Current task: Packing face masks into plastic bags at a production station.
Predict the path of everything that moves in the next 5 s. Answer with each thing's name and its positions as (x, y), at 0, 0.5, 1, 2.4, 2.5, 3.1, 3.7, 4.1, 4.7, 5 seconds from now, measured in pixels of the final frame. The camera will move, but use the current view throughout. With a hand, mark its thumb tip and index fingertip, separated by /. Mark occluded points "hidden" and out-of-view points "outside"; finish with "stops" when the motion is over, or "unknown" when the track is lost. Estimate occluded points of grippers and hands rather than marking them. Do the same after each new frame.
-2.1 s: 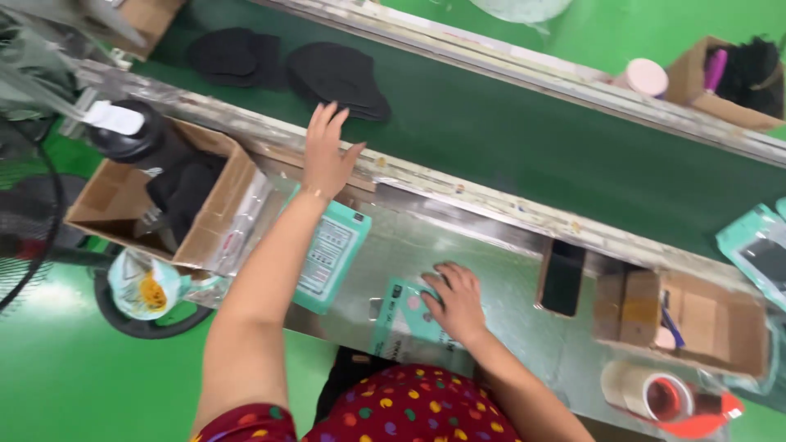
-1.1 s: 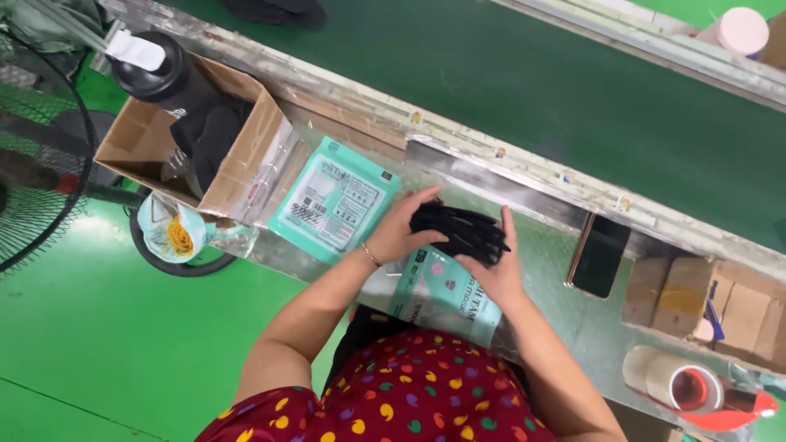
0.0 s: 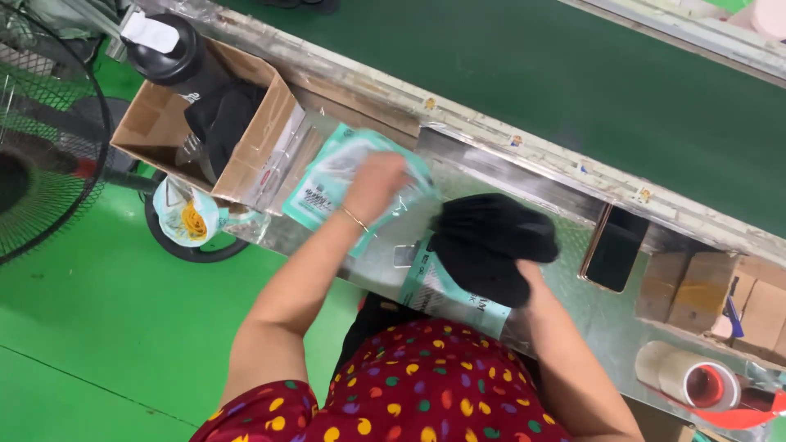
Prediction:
stack of black face masks: (494, 246) (508, 229) (485, 232) (456, 255) (458, 265) (444, 264) (450, 258) outside hidden hidden
stack of black face masks: (298, 4) (298, 4) (298, 4) (298, 4) (298, 4) (298, 4) (298, 4) (298, 4) (298, 4) outside
teal plastic mask bag: (375, 178) (428, 199) (423, 232) (443, 254) (446, 263) (461, 260) (478, 254) outside hidden hidden
left hand: (411, 182)/(401, 174) (452, 233)/(461, 211) (445, 196)/(443, 190) (465, 226)/(467, 226) (477, 240)/(478, 237) (473, 232)/(466, 226) (468, 232)/(462, 222) (457, 221)/(464, 190) (405, 139)/(401, 109) (402, 56)/outside
right hand: (485, 242)/(493, 227) (469, 245)/(472, 232) (472, 239)/(481, 218) (453, 264)/(448, 247) (444, 271)/(444, 260) (477, 237)/(477, 233) (481, 246)/(494, 243) outside (469, 241)/(472, 225) (461, 248)/(463, 232)

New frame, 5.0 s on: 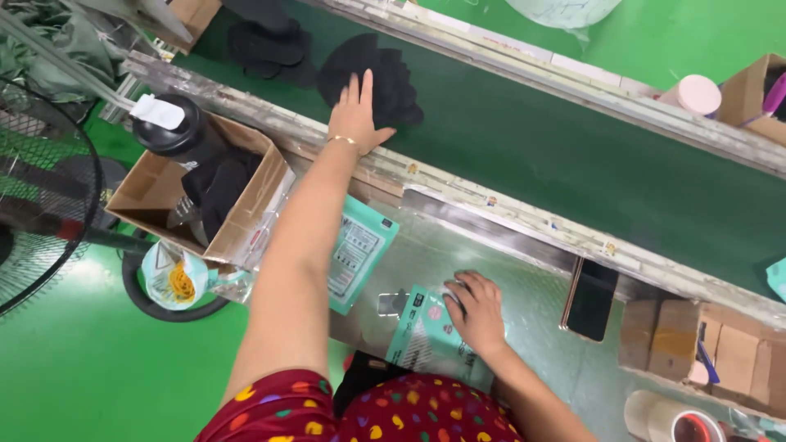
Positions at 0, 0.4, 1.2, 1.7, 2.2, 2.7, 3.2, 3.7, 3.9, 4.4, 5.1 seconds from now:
stack of black face masks: (370, 81) (409, 126) (453, 292) (480, 289) (498, 270) (456, 274) (432, 303) (437, 317) (441, 314) (437, 312) hidden
teal plastic mask bag: (354, 253) (354, 253) (354, 253) (334, 249) (412, 247) (420, 291) (448, 302) (473, 319) (486, 316) (468, 315) outside
left hand: (388, 126)/(368, 69) (403, 155)/(409, 134) (427, 290)/(438, 249) (364, 218)/(352, 211) (425, 281)/(435, 276) (433, 250)/(430, 249) (456, 278)/(448, 267) (466, 293)/(460, 286) (465, 290)/(458, 282) (459, 288)/(456, 280) (427, 264)/(430, 244)
right hand: (447, 300)/(449, 285) (466, 283)/(488, 257) (456, 311)/(465, 276) (473, 309)/(468, 288) (473, 278)/(475, 267) (458, 305)/(454, 305) (465, 301)/(472, 284) (457, 296)/(462, 291) (465, 307)/(473, 281) (468, 307)/(481, 306) (609, 267)/(599, 264)

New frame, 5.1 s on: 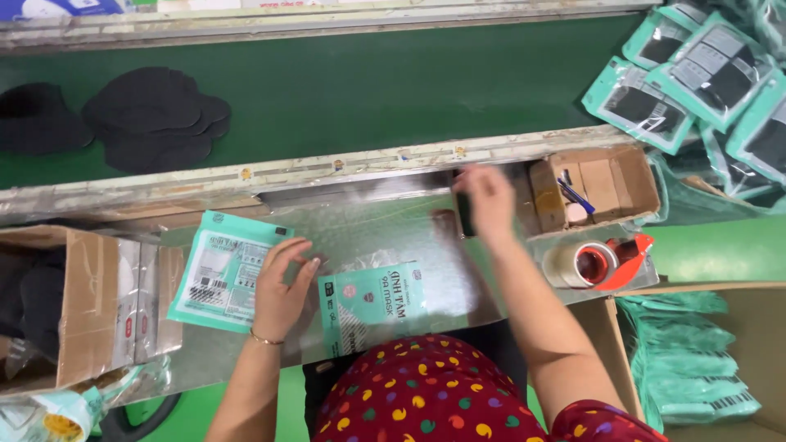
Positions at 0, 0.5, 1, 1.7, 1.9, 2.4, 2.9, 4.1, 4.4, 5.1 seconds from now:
stack of black face masks: (156, 119) (110, 139) (245, 199) (322, 275) (316, 265) (341, 283) (331, 279) (312, 273) (334, 274) (359, 287)
single black face mask: hidden hidden (234, 135) (257, 131) (257, 131) (257, 131) (257, 131) hidden hidden hidden
teal plastic mask bag: (228, 271) (228, 271) (228, 271) (228, 271) (228, 271) (228, 271) (228, 271) (228, 271) (228, 271) (224, 290)
left hand: (314, 262)/(305, 243) (216, 162)/(145, 110) (294, 204)/(299, 188) (333, 263)/(315, 230) (300, 244)/(297, 237) (277, 236)/(272, 227) (338, 287)/(346, 240) (343, 303)/(320, 213) (348, 284)/(333, 221) (250, 252)/(236, 247)
right hand: (471, 175)/(464, 177) (357, 283)/(352, 272) (364, 245)/(384, 199) (374, 260)/(371, 246) (382, 254)/(381, 240) (384, 253)/(379, 233) (369, 283)/(374, 233) (377, 265)/(375, 228) (381, 265)/(379, 229) (387, 269)/(376, 251)

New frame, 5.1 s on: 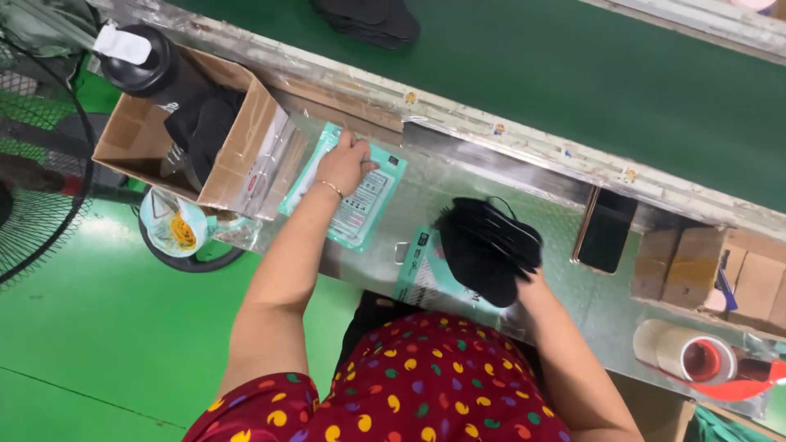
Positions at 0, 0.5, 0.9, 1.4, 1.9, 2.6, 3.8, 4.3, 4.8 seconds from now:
stack of black face masks: (489, 248) (515, 211) (488, 223) (467, 226) (449, 248) (460, 273) hidden hidden hidden
stack of black face masks: (366, 21) (366, 21) (366, 21) (366, 21) (366, 21) (366, 21) (366, 21) outside (468, 213)
teal plastic mask bag: (346, 188) (437, 194) (433, 240) (441, 239) (491, 237) (545, 281) hidden hidden hidden
left hand: (373, 166)/(363, 155) (436, 234)/(447, 231) (452, 199)/(447, 189) (465, 198)/(458, 198) (472, 212)/(464, 202) (484, 237)/(481, 226) (397, 109)/(385, 77) (377, 33)/(376, 18) (452, 246)/(448, 175)
right hand: (488, 244)/(485, 222) (490, 233)/(492, 219) (468, 243)/(471, 221) (468, 260)/(468, 234) (481, 254)/(485, 238) (486, 245)/(491, 237) (451, 255)/(453, 234) (458, 250)/(466, 225) (466, 245)/(498, 200)

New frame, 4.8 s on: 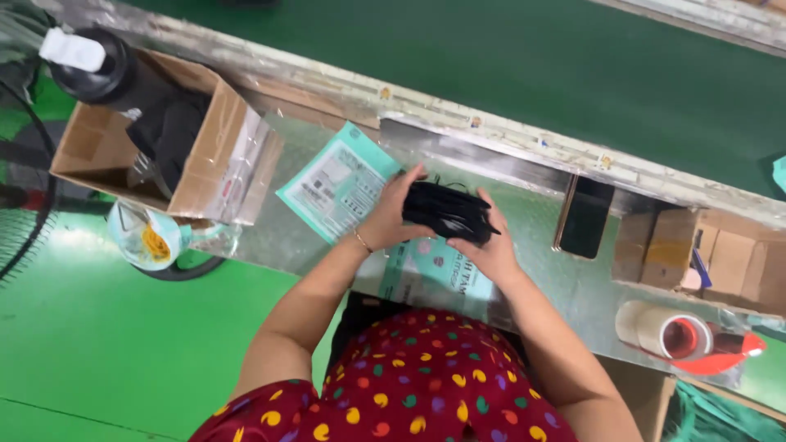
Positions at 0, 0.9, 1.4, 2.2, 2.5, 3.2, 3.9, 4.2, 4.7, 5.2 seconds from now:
stack of black face masks: (450, 212) (476, 231) (486, 216) (433, 227) (429, 245) (455, 241) hidden hidden hidden hidden
teal plastic mask bag: (336, 183) (354, 194) (396, 189) (431, 222) (443, 240) (482, 247) hidden hidden hidden hidden
left hand: (436, 246)/(427, 175) (384, 181)/(376, 171) (431, 232)/(445, 226) (440, 194)/(433, 189) (449, 222)/(443, 212) (453, 214)/(455, 208) (479, 249)/(484, 215) (469, 240)/(474, 206) (463, 230)/(467, 197) (484, 234)/(496, 207)
right hand: (450, 244)/(478, 198) (465, 246)/(470, 223) (457, 233)/(461, 219) (453, 250)/(454, 219) (465, 238)/(464, 219) (494, 239)/(505, 240) (769, 361)/(762, 357) outside outside outside

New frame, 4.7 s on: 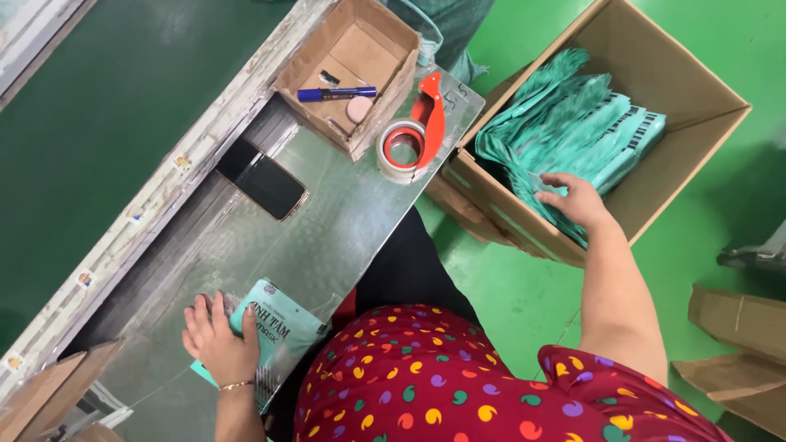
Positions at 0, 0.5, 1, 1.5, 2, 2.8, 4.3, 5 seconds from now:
stack of black face masks: outside outside outside outside outside outside (198, 336) (272, 330)
stack of teal plastic bags: (543, 196) (543, 55) (144, 439) outside (190, 428) outside stops
left hand: (252, 310)/(217, 294) (242, 316)/(213, 301) (182, 412)/(181, 376) outside (165, 435)/(162, 422) outside (215, 377)/(160, 355) (181, 386)/(165, 377)
right hand: (541, 196)/(545, 174) (588, 105)/(597, 92) (263, 374)/(229, 395) (287, 378)/(279, 375) (313, 317)/(308, 317) (236, 410)/(204, 418) (248, 306)/(204, 279) (277, 313)/(249, 310)

